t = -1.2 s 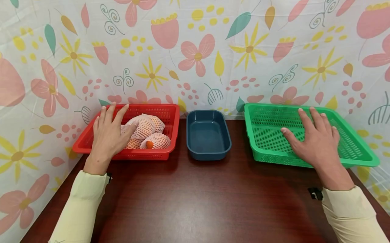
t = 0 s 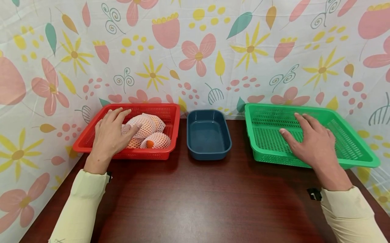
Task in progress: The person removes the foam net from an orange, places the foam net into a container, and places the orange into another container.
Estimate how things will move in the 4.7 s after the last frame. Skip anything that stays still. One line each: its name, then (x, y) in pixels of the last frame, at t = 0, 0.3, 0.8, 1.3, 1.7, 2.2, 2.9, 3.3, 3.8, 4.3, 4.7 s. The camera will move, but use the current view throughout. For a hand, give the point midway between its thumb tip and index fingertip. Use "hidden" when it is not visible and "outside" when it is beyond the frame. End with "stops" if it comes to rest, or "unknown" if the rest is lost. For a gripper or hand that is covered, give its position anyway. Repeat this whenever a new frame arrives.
left hand: (140, 119) (141, 120) (140, 120) (141, 120) (142, 122) (144, 122) (147, 119) (152, 118) (153, 118) (151, 121) (149, 122)
right hand: (297, 121) (295, 122) (294, 123) (293, 123) (292, 123) (275, 124) (258, 125) (243, 127) (224, 130) (208, 136) (194, 139)

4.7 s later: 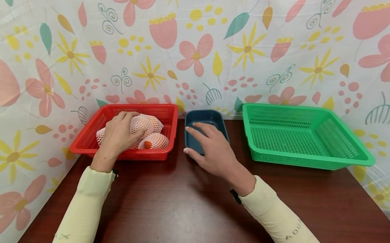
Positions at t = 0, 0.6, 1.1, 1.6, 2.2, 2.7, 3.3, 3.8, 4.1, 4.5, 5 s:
white foam net sleeve: (140, 126) (140, 126) (140, 127) (140, 127) (141, 127) (141, 126) (143, 124) (145, 123) (147, 123) (150, 123) (152, 123)
left hand: (147, 123) (146, 125) (146, 126) (146, 127) (147, 128) (147, 127) (148, 124) (151, 123) (152, 123) (155, 123) (157, 124)
right hand: (192, 139) (176, 151) (169, 155) (169, 156) (170, 153) stops

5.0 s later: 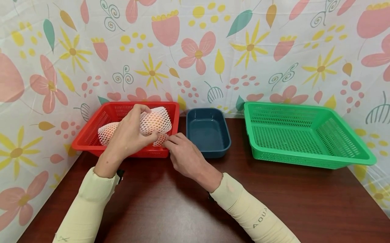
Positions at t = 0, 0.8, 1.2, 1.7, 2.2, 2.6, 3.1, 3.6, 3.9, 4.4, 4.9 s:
orange: (155, 122) (155, 122) (155, 122) (161, 127) (167, 133) (174, 138) (177, 139) (183, 141) (186, 141) (188, 140) (195, 141)
white foam net sleeve: (155, 122) (158, 123) (159, 124) (163, 127) (169, 133) (176, 139) (181, 142) (184, 144) (186, 145) (187, 144) (190, 141)
left hand: (159, 122) (162, 124) (164, 125) (167, 127) (173, 134) (178, 139) (185, 142) (190, 144) (193, 145) (193, 145) (193, 141)
right hand: (172, 150) (174, 150) (179, 149) (195, 136) (204, 136) (205, 139) (200, 146) (196, 151) (196, 152) (198, 150) (204, 146)

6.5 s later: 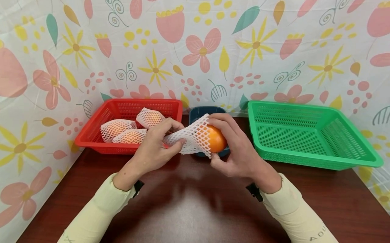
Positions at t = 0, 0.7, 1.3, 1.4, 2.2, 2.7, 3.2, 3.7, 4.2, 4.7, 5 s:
orange: (213, 138) (219, 133) (228, 124) (231, 123) (248, 112) (257, 107) (265, 99) (266, 93) (265, 100) (267, 113) (267, 117)
white foam net sleeve: (193, 137) (193, 135) (199, 136) (200, 137) (211, 143) (213, 141) (213, 143) (214, 141) (215, 139) (216, 142) (216, 142)
left hand: (192, 137) (190, 137) (193, 140) (193, 141) (208, 146) (211, 143) (210, 143) (213, 143) (213, 140) (215, 141) (215, 142)
right hand: (216, 138) (222, 133) (233, 124) (234, 122) (252, 111) (261, 104) (269, 95) (271, 89) (267, 97) (270, 113) (272, 116)

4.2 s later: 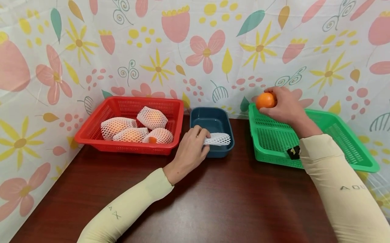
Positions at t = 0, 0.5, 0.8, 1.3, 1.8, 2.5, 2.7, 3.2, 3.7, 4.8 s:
orange: (266, 103) (268, 116) (268, 119) (267, 122) (264, 123) stops
left hand: (214, 140) (216, 142) (216, 143) (220, 147) (220, 150) (222, 148) (221, 145) (221, 147) (222, 145) (222, 140)
right hand: (269, 100) (271, 116) (273, 119) (271, 122) (268, 123) (266, 123) (266, 123) (266, 123) (267, 121) (268, 97)

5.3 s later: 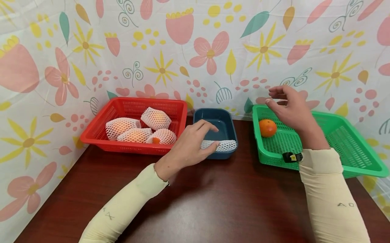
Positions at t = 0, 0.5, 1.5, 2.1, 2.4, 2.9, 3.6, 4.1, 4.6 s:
left hand: (224, 138) (218, 133) (203, 123) (195, 119) (192, 116) (188, 115) (182, 114) (182, 120) (180, 127)
right hand: (274, 95) (266, 101) (234, 116) (218, 122) (208, 128) (197, 136) (185, 147) (182, 151) (182, 150)

